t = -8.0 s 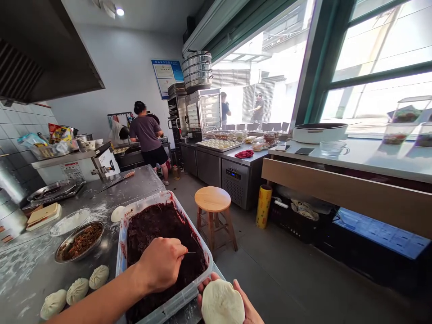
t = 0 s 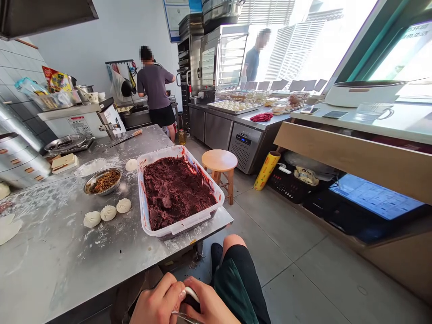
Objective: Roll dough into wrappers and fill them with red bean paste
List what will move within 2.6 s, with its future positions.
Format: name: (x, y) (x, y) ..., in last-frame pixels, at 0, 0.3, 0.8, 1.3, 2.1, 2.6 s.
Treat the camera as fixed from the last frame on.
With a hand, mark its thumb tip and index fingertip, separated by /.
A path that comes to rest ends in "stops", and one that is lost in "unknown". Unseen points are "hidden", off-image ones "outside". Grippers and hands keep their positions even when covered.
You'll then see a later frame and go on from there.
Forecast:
left hand: (182, 295)/(185, 292) (179, 294)/(183, 289) (179, 295)/(186, 284) (181, 294)/(188, 280) (181, 291)/(186, 283) (177, 290)/(182, 291)
right hand: (178, 309)/(182, 305) (179, 315)/(178, 297) (181, 298)/(180, 296) (182, 309)/(181, 297) (181, 297)/(182, 298) (182, 301)/(178, 296)

